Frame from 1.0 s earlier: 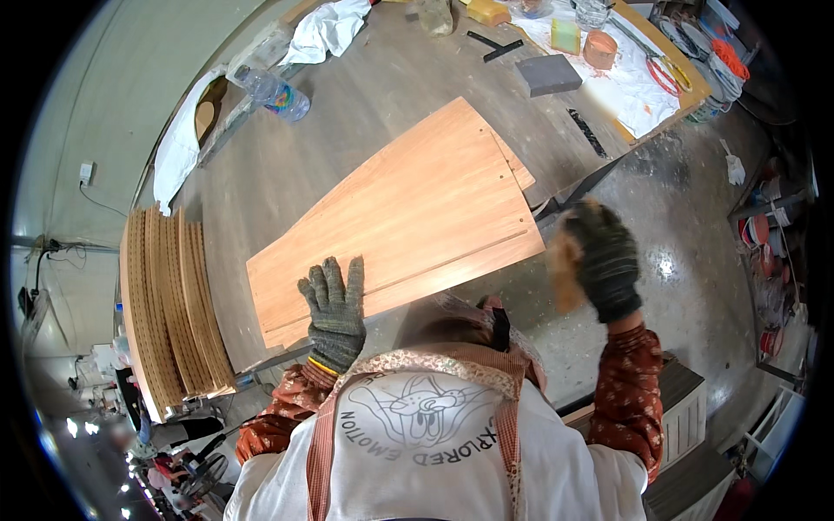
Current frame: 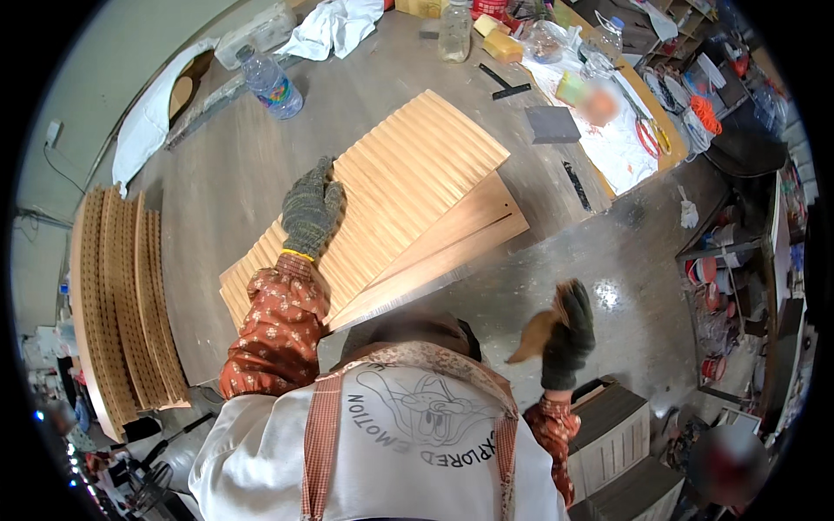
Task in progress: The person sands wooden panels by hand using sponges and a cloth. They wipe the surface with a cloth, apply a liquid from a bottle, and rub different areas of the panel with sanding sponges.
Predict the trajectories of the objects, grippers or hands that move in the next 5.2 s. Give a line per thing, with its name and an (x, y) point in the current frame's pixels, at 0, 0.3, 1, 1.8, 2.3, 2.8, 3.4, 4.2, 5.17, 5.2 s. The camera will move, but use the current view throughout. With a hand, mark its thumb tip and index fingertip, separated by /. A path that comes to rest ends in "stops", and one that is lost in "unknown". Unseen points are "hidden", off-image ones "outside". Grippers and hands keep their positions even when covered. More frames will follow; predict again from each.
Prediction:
ribbed wooden panel: (371, 202) (366, 215) (386, 223) (354, 230) (348, 235) (339, 256) (324, 289) (339, 287) (336, 268) (337, 267)
beige cloth: (534, 336) (471, 248) (453, 82) (444, 95) stops
yellow-green sanding sponge with brown face: (572, 89) (572, 89) (572, 89) (485, 74) (357, 148) (338, 155) (271, 268) (259, 396) (230, 316) (228, 308)
left hand: (338, 187)/(329, 163) (343, 193)/(334, 166) (358, 187)/(344, 162) (331, 215)/(301, 198) (351, 194)/(322, 175) (346, 260)/(312, 244) (312, 265)/(292, 260) (355, 331)/(342, 326) (359, 311)/(362, 303) (359, 310)/(362, 302)
right hand: (563, 319)/(565, 290) (407, 276)/(387, 252) (494, 69)/(483, 31) (506, 76)/(490, 41) (379, 129)/(367, 115) (360, 126)/(341, 128) (285, 203)/(264, 226) (264, 357)/(235, 351) (231, 289)/(209, 287) (227, 282)/(206, 279)

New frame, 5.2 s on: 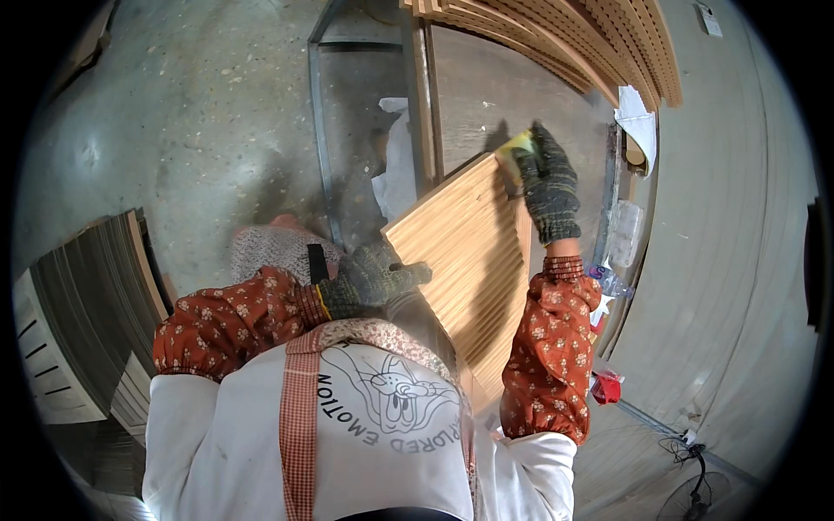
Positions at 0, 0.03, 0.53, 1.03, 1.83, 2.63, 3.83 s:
ribbed wooden panel: (472, 267) (471, 267) (464, 260) (462, 254) (474, 241) (492, 244) (476, 284)
yellow-green sanding sponge with brown face: (517, 154) (523, 155) (540, 168) (560, 199) (359, 220) (385, 207) (426, 277)
left hand: (420, 271)/(409, 258) (419, 271)/(408, 256) (420, 271)/(402, 259) (411, 273)/(398, 258) (408, 215)/(427, 187) (379, 207)/(388, 195) (430, 139)/(446, 161)
right hand: (520, 152)/(534, 124) (525, 151)/(540, 126) (554, 167)/(558, 149) (576, 215)/(570, 186) (378, 238)/(364, 180) (395, 224)/(405, 169) (396, 277)/(436, 276)

